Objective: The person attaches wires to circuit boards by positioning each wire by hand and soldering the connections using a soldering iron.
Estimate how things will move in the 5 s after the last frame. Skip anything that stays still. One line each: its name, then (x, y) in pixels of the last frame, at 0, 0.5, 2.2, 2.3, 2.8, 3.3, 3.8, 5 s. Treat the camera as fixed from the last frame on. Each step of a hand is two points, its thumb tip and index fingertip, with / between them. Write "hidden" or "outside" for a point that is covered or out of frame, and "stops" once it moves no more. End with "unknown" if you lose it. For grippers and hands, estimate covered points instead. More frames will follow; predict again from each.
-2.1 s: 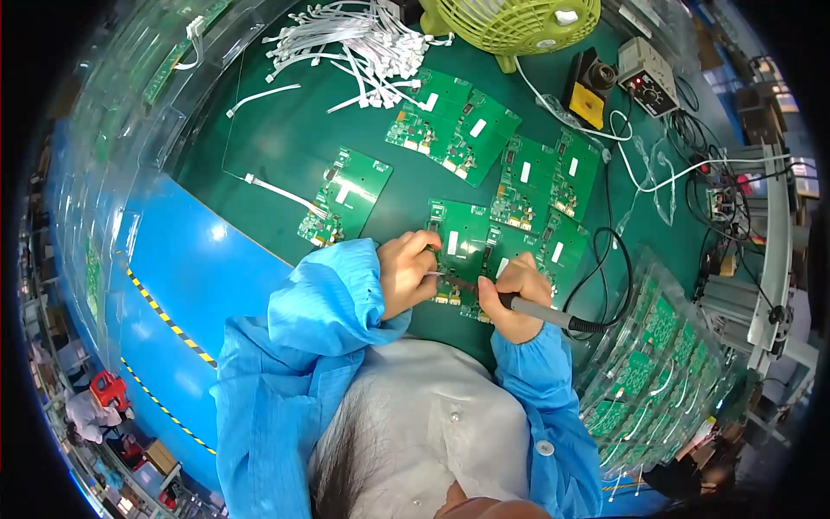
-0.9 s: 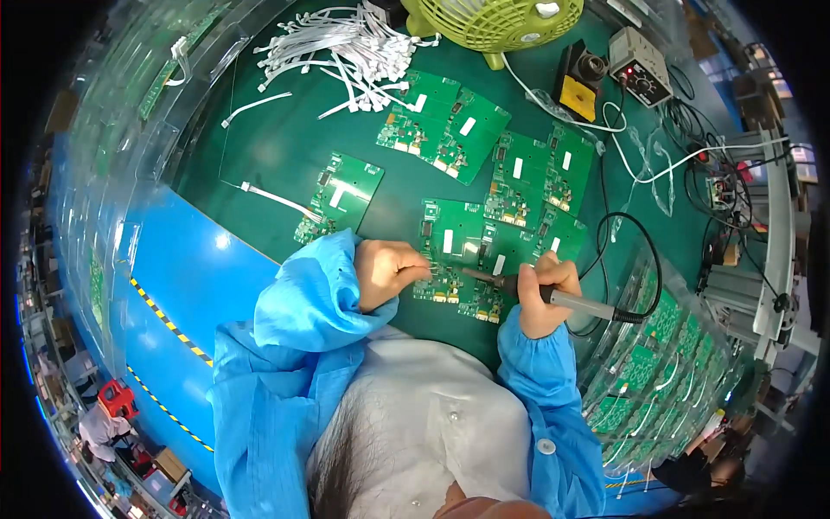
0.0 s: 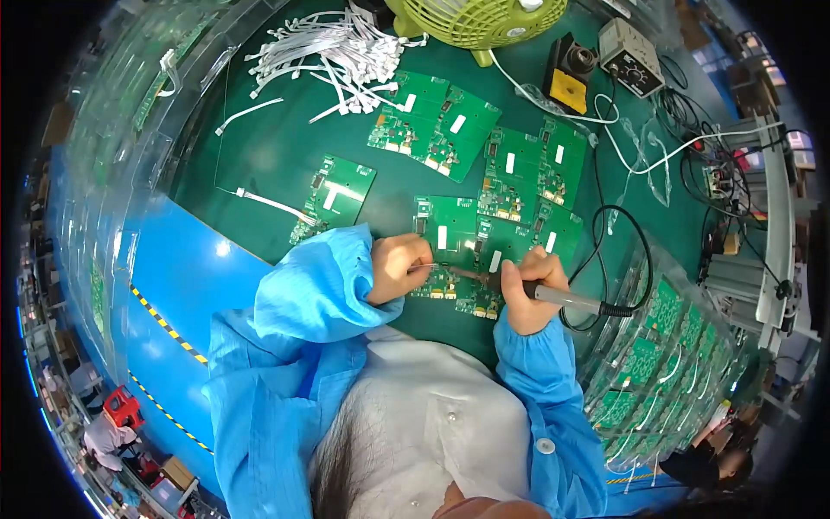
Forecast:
soldering iron with grey handle: (521, 287) (515, 289) (502, 294) (513, 291) (522, 287) (516, 286) (519, 287) hidden
right hand: (504, 267)/(524, 280) (496, 269)/(513, 280) (477, 274)/(493, 283) (486, 272)/(503, 283) (501, 264)/(520, 279) (497, 264)/(514, 279) (494, 265)/(514, 279) unknown

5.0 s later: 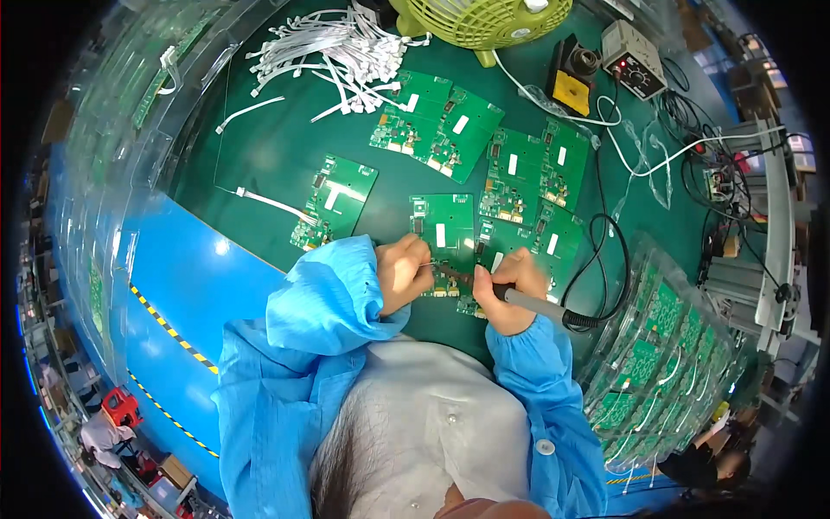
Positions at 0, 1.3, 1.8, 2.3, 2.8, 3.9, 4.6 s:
soldering iron with grey handle: hidden (505, 294) (500, 295) (510, 294) (551, 274) (550, 269) (552, 265)
green circuit board: (441, 243) (441, 243) (441, 243) (441, 243) (419, 241) (293, 166) (293, 166)
green circuit board: (410, 112) (410, 112) (410, 112) (410, 112) (410, 112) (410, 118) (398, 190)
white wire with connector: (423, 265) hidden hidden hidden hidden (246, 189) (246, 189)
left hand: (419, 268)/(419, 263) (417, 265)/(418, 263) (416, 265)/(418, 263) (417, 264)/(419, 264) (393, 261)/(394, 260) (378, 173)/(388, 149) (400, 238)/(400, 222)

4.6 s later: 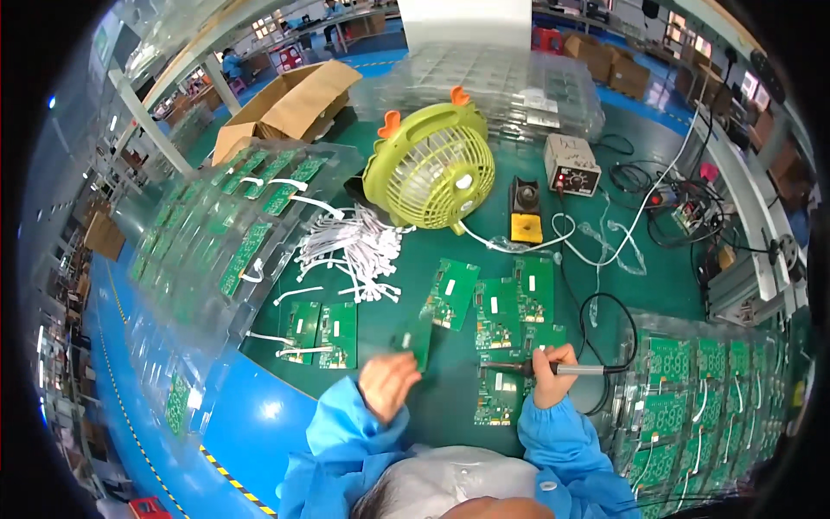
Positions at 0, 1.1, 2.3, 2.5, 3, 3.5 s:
soldering iron with grey handle: (542, 368) (553, 215) (538, 345) (512, 352) (499, 367) (494, 371)
green circuit board: (410, 343) (436, 365) stops
white wire with connector: hidden hidden (408, 352) (454, 385) (461, 389) hidden
left hand: (420, 376)/(416, 365) (411, 389)/(408, 379) (399, 367)/(402, 363) (438, 400)/(441, 395) (461, 399)/(464, 389) (433, 384)/(434, 378)
right hand: (535, 354)/(547, 362) (533, 205)/(534, 198) (513, 366)/(526, 352) (480, 381)/(497, 359) (471, 392)/(483, 376) (473, 388)/(476, 369)

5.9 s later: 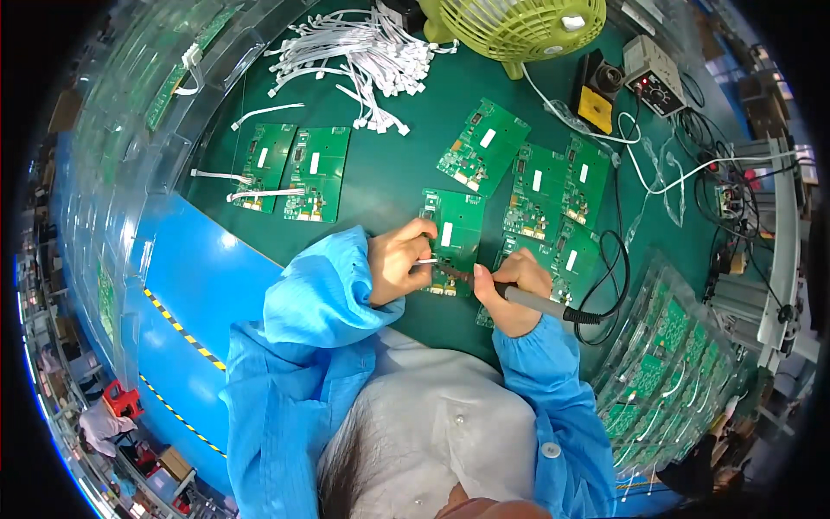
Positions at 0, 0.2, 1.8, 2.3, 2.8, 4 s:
soldering iron with grey handle: (506, 291) hidden (526, 292) (528, 292) (525, 291) (506, 292)

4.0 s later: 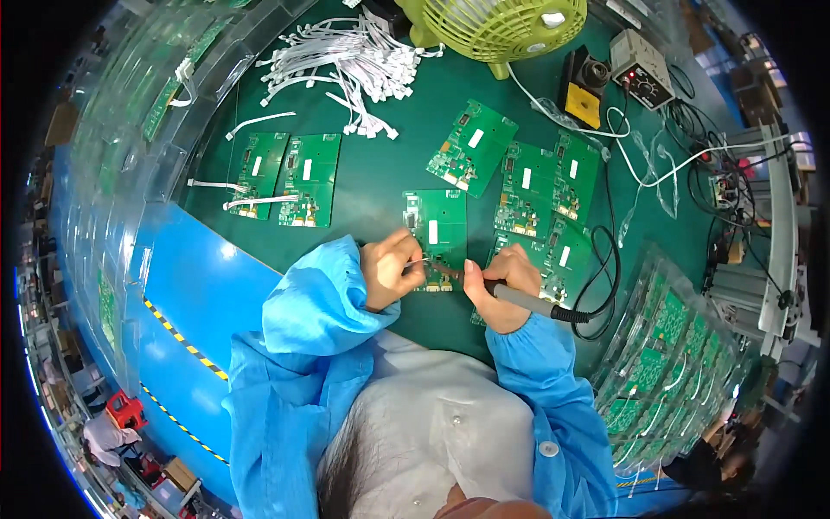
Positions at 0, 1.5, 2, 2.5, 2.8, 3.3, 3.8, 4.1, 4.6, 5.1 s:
soldering iron with grey handle: (498, 289) (524, 287) (518, 288) (512, 288) (502, 291) (497, 291) (495, 289) (497, 291) (519, 291) (511, 290)
right hand: (469, 265)/(487, 279) (500, 260)/(519, 275) unknown

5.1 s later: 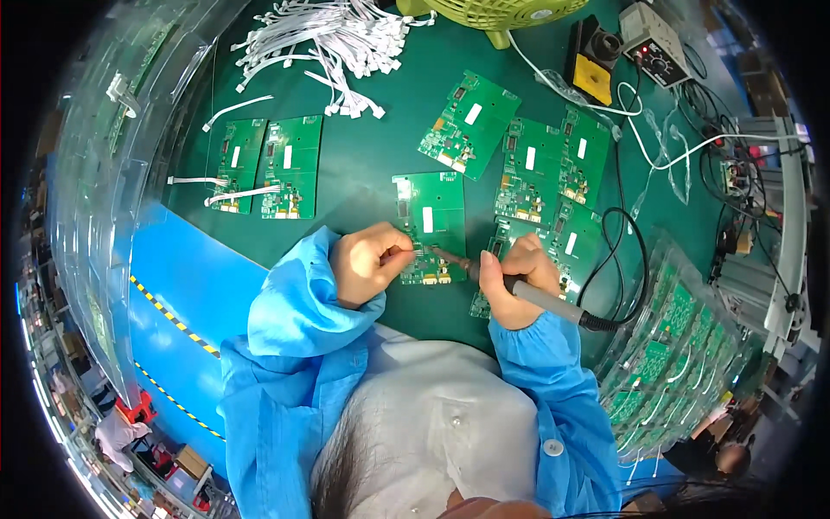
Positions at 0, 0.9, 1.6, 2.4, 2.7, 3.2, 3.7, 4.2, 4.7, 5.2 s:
soldering iron with grey handle: (512, 284) (498, 284) (552, 283) (602, 249) (601, 245) (604, 247) (639, 260) (636, 263) (634, 263) (628, 258)
green circuit board: (429, 227) (429, 227) (429, 227) (429, 227) (429, 227) (420, 232) (429, 246) (432, 261) (437, 256) (394, 221)
white wire with connector: (415, 252) hidden hidden hidden hidden (411, 264) (420, 295) (424, 304) (424, 300) (382, 240)
left hand: (401, 260)/(403, 254) (401, 254)/(403, 250) (403, 253)/(403, 251) (403, 257)/(404, 255) (404, 257)/(404, 256) (403, 271)/(401, 264) (420, 296)/(409, 297) (423, 307)/(414, 315) (423, 305)/(408, 306) (377, 245)/(368, 248)
right hand: (479, 256)/(502, 272) (465, 256)/(487, 273) (554, 261)/(569, 277) (636, 251)/(612, 245) (637, 248)/(612, 242) (640, 246)/(614, 244) (671, 260)/(653, 256) (663, 254)/(650, 255) (658, 251)/(645, 256) (647, 243)/(635, 249)

